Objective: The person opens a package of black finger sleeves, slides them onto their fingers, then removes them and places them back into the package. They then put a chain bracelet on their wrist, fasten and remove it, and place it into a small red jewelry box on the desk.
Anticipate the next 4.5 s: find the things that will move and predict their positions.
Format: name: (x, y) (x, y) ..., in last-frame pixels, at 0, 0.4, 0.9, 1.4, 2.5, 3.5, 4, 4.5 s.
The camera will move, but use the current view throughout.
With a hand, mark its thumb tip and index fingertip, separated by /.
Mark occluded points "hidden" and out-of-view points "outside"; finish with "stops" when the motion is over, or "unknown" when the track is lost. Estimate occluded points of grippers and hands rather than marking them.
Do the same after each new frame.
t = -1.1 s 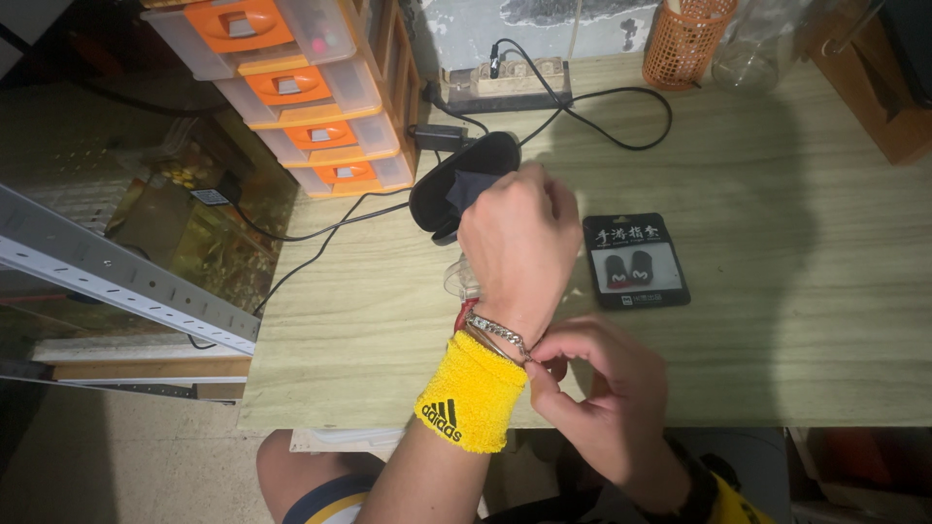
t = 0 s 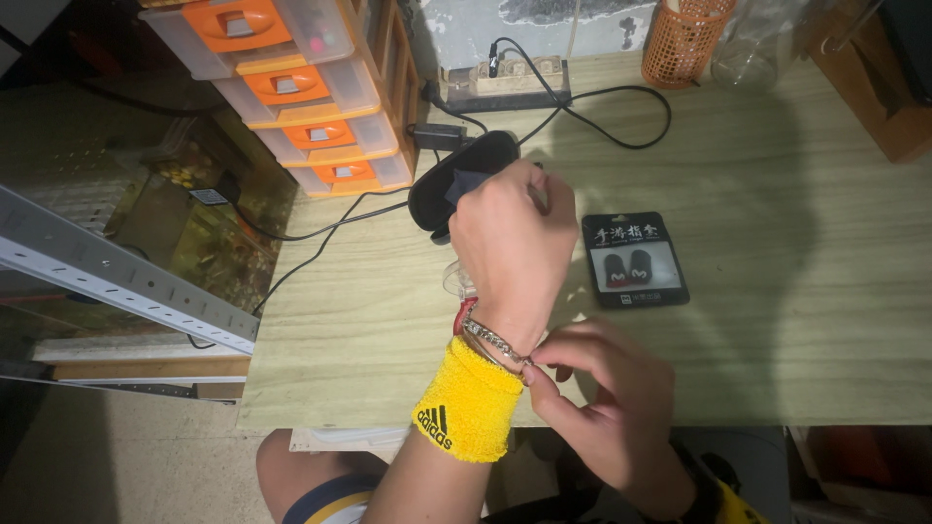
silver chain bracelet: (495, 341) (498, 341) (499, 347) (517, 344) (498, 296) (481, 338) (488, 321) (476, 297)
left hand: (554, 178)/(548, 194) (555, 179)/(549, 195) (555, 176)/(549, 198) (743, 462)/(725, 450) (461, 320)/(520, 289) (457, 323)/(474, 284) (457, 307)/(477, 281) (452, 303)/(457, 283)
right hand: (529, 369)/(540, 350) (534, 372)/(539, 362) (553, 372)/(560, 361) (569, 302)/(561, 290) (532, 242)/(512, 205) (534, 371)/(537, 325) (526, 343)/(517, 328) (513, 296)/(511, 283)

